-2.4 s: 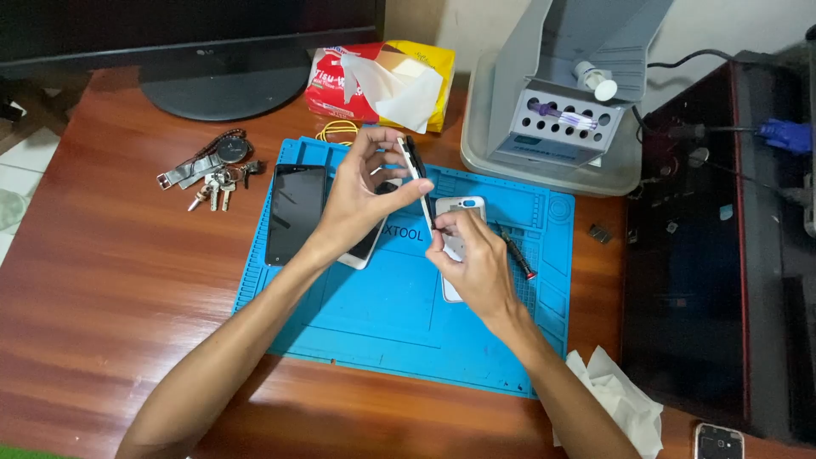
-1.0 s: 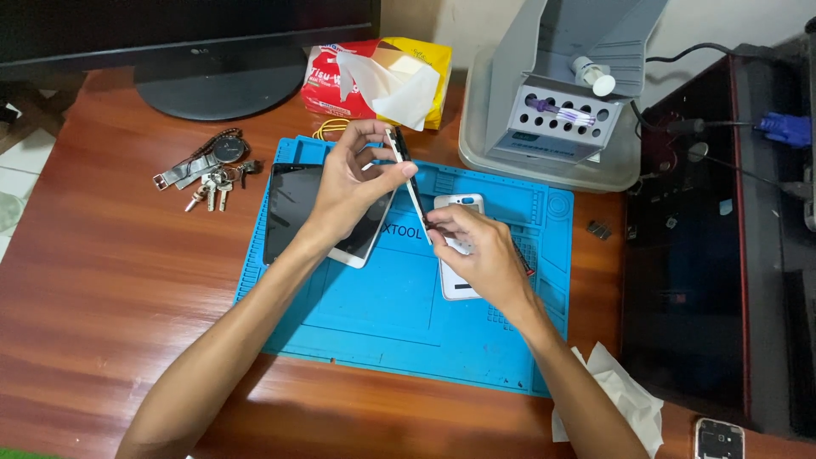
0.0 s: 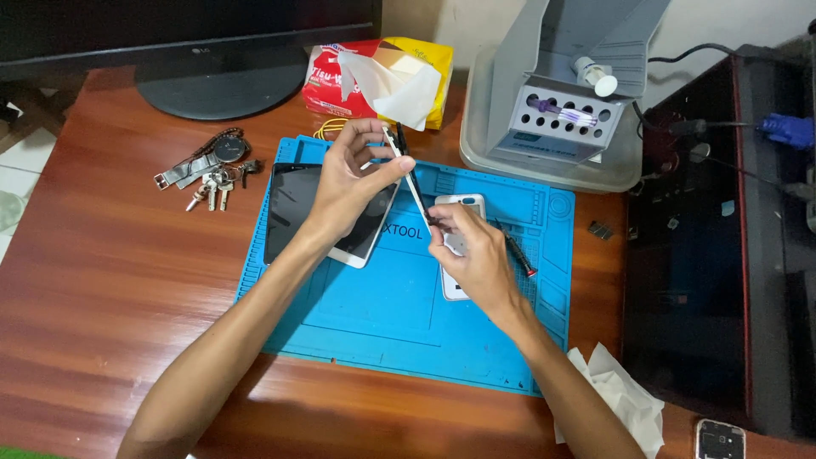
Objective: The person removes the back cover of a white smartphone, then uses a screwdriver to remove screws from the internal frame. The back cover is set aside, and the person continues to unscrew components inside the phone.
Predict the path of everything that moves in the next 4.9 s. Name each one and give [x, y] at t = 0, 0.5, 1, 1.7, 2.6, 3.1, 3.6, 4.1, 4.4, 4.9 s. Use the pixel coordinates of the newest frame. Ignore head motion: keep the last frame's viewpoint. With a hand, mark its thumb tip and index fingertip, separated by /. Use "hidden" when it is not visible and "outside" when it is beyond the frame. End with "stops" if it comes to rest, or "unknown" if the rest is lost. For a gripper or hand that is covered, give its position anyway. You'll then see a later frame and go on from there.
white smartphone body: [411, 182] [416, 184] [405, 213] [395, 223] [400, 215] [412, 188] [419, 191] stops
black inner phone frame: [416, 180] [424, 184] [409, 212] [399, 223] [405, 214] [422, 186] [428, 188] stops
left hand: [412, 163]/[386, 126] [424, 181]/[399, 131] [334, 153]/[413, 120] [336, 147]/[430, 134] [379, 151]/[434, 163] [411, 159]/[420, 139] [430, 191]/[402, 123] [433, 195]/[405, 123] stops
right hand: [433, 231]/[429, 210] [437, 234]/[438, 221] [424, 282]/[460, 218] [414, 288]/[431, 239] [387, 280]/[390, 245] [422, 256]/[423, 213] [435, 254]/[427, 216] [429, 251]/[421, 220] [428, 252]/[422, 223] [428, 249]/[424, 228]

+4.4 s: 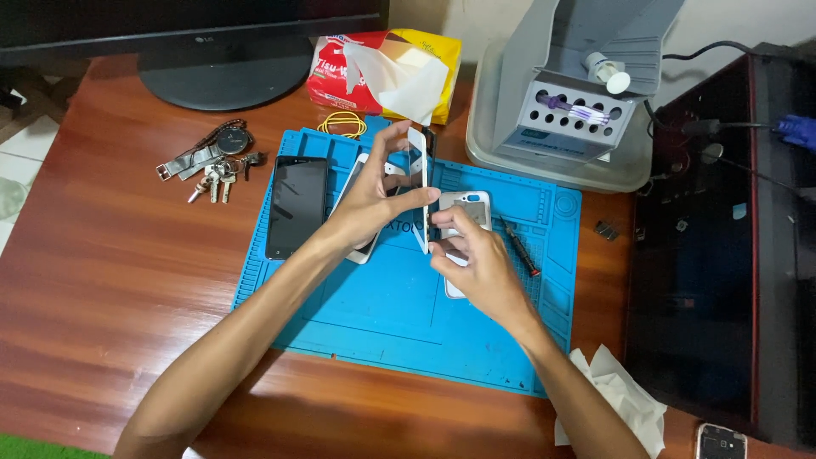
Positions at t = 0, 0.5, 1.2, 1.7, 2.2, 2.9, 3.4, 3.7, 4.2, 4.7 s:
right hand: [431, 249]/[425, 220] [431, 246]/[427, 225] [434, 249]/[430, 225] [438, 247]/[435, 231] [430, 237]/[429, 224] [434, 240]/[430, 218] [432, 248]/[430, 217] [432, 253]/[433, 223] [433, 257]/[434, 224] [439, 247]/[445, 214]

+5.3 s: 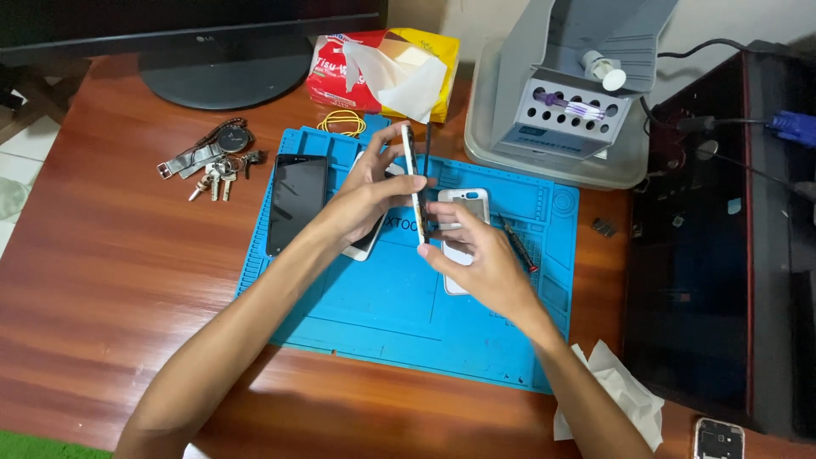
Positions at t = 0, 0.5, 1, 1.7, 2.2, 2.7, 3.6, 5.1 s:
white smartphone body: [414, 185] [419, 192] [401, 182] [413, 188] [411, 207] [415, 204] [417, 194] [436, 200]
black inner phone frame: [427, 182] [432, 187] [406, 180] [417, 185] [419, 198] [422, 198] [428, 195] [436, 211]
left hand: [423, 184]/[409, 125] [423, 190]/[419, 129] [381, 151]/[440, 142] [394, 144]/[459, 162] [399, 167]/[411, 179] [422, 160]/[398, 157] [418, 159]/[463, 166] [413, 207]/[437, 202]
right hand: [419, 247]/[422, 203] [421, 252]/[426, 217] [424, 265]/[422, 226] [431, 258]/[435, 227] [435, 250]/[423, 224] [440, 252]/[434, 229] [405, 270]/[418, 220] [407, 254]/[436, 236]

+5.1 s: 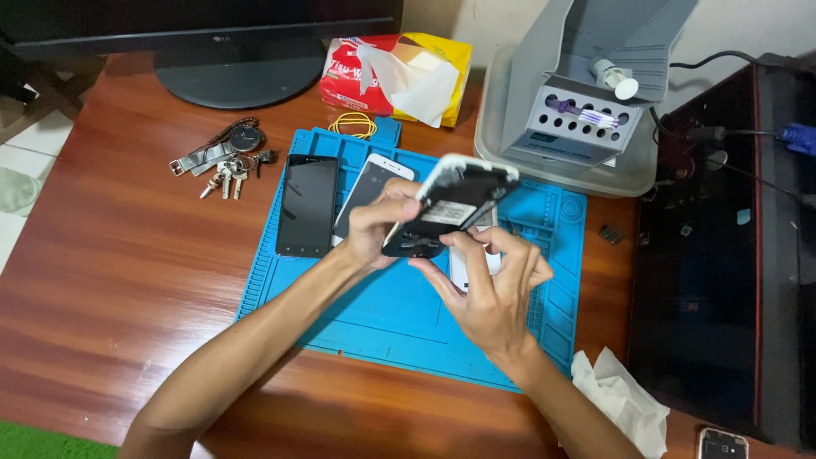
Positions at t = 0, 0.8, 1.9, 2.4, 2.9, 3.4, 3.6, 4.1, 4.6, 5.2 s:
white smartphone body: [449, 204] [441, 192] [450, 217] [450, 219] [437, 253] [462, 206] [431, 216] [426, 224] [424, 225] [418, 245]
black inner phone frame: [449, 214] [446, 198] [456, 222] [456, 226] [438, 255] [463, 206] [432, 215] [429, 224] [427, 226] [419, 242]
left hand: [425, 210]/[449, 206] [436, 172]/[452, 183] [455, 208]/[463, 208] [454, 211]/[468, 222] [450, 214]/[462, 272] [408, 147]/[474, 148] [373, 145]/[461, 171] [370, 151]/[454, 181] [371, 148]/[449, 181] [395, 152]/[460, 197]
right hand: [419, 256]/[448, 239] [419, 252]/[427, 224] [434, 252]/[435, 243] [437, 250]/[434, 245] [458, 295]/[443, 212] [439, 254]/[509, 199] [421, 266]/[468, 210] [431, 262]/[461, 220] [415, 283]/[460, 219] [465, 255]/[468, 224]

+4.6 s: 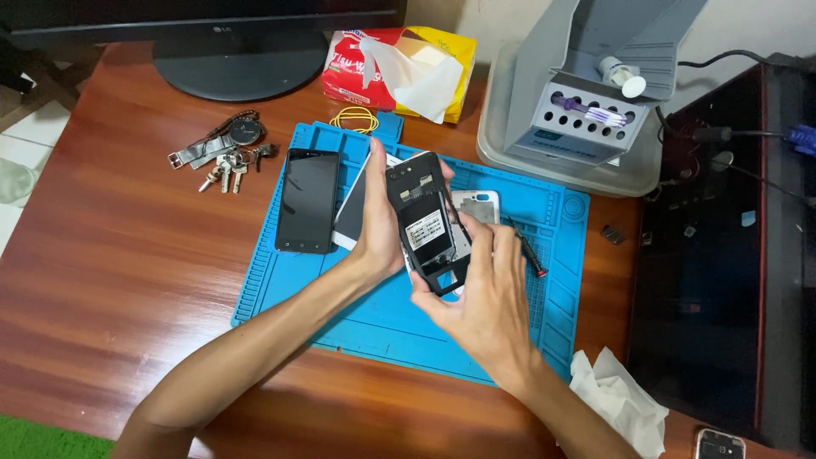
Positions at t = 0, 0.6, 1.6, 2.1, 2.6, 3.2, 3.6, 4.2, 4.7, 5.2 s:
white smartphone body: [426, 222] [420, 243] [432, 264] [431, 254] [446, 230] [435, 234] [443, 243] [440, 250] stops
black inner phone frame: [430, 223] [421, 239] [437, 264] [437, 255] [452, 233] [439, 237] [444, 245] [444, 253] [438, 260] [439, 258]
left hand: [373, 143]/[452, 178] [397, 147]/[463, 194] [438, 168]/[470, 219] [437, 165]/[464, 199] [430, 228]/[468, 202] [406, 206]/[454, 198] [418, 164]/[471, 192] [429, 167]/[468, 202] [450, 177]/[479, 209] [446, 175]/[470, 221]
right hand: [416, 280]/[463, 217] [468, 253]/[471, 222] [445, 244]/[444, 236] [439, 235]/[439, 227] [455, 240]/[464, 226] [446, 242]/[458, 221] [456, 228]/[475, 196] [458, 230]/[461, 220] [448, 242]/[460, 229] [453, 237]/[464, 226]

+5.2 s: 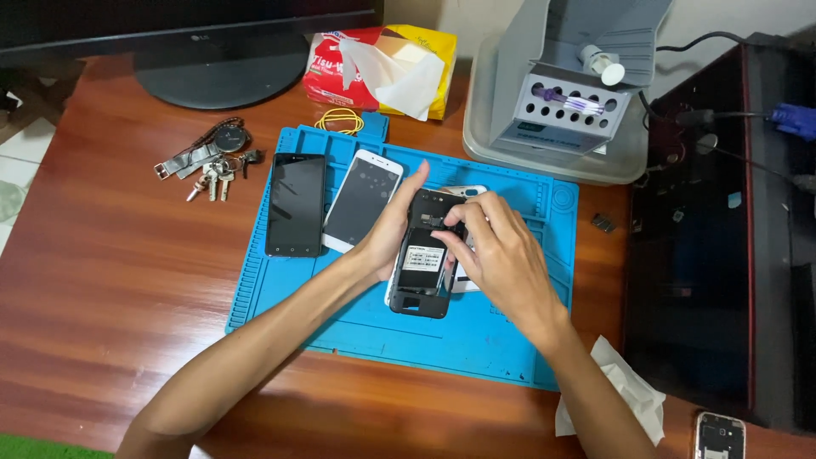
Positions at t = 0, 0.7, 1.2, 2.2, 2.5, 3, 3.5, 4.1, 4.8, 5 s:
white smartphone body: [423, 251] [415, 252] [413, 251] [410, 234] [410, 235] [410, 231] [409, 226] [396, 213] [428, 236] [429, 236]
black inner phone frame: [427, 255] [427, 256] [443, 247] [485, 232] [471, 236] [469, 244] [469, 242] [464, 241] [490, 241] [492, 241]
white phone back cover: [465, 238] [465, 238] [465, 238] [465, 238] [465, 238] [465, 238] [465, 238] [463, 239] [490, 238] [491, 239]
left hand: [429, 172]/[456, 217] [421, 166]/[459, 216] [417, 163]/[460, 224] [384, 145]/[465, 202] [383, 142]/[464, 200] [381, 142]/[464, 194] [379, 139]/[459, 186] [367, 131]/[424, 164] [444, 213]/[430, 186] [440, 214]/[419, 185]
right hand: [440, 233]/[450, 222] [431, 234]/[433, 227] [437, 222]/[443, 215] [490, 210]/[492, 204] [478, 217]/[481, 197] [469, 222]/[475, 204] [480, 202]/[465, 190] [435, 250]/[481, 199] [465, 242]/[502, 205] [522, 236]/[539, 224]

